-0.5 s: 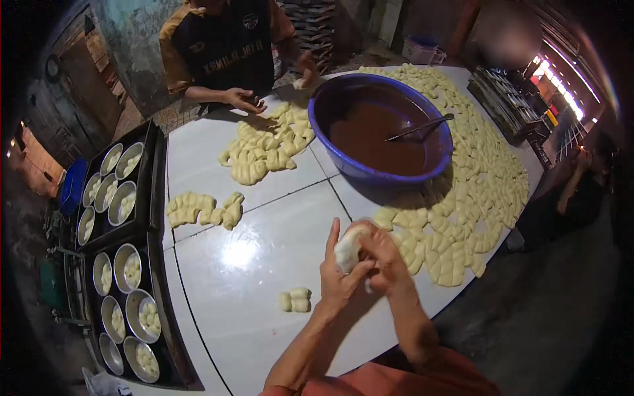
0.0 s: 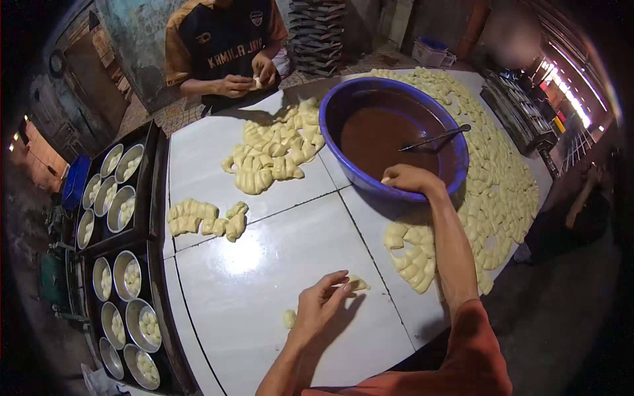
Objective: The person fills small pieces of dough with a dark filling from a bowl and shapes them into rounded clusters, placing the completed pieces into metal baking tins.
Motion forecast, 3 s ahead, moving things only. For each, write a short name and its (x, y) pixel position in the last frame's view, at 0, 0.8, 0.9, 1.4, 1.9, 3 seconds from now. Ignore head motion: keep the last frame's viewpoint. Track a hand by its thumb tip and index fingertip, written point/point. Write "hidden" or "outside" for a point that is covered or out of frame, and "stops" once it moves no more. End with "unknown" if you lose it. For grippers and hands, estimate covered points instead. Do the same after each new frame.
pale dough piece for a filled bun: (386, 180) (333, 261) (321, 263) (294, 286) (279, 305) (292, 313)
small pale dough piece: (358, 284) (343, 299) (341, 301) (332, 311) (332, 311) (315, 307)
left hand: (348, 286)/(346, 273) (315, 262)/(318, 256) (311, 267)/(313, 259) (284, 277)/(289, 272) (273, 293)/(281, 290) (286, 319)/(281, 311)
right hand: (386, 181)/(388, 180) (331, 272)/(334, 243) (323, 276)/(323, 255) (293, 289)/(289, 279) (287, 312)/(276, 301) (333, 296)/(330, 293)

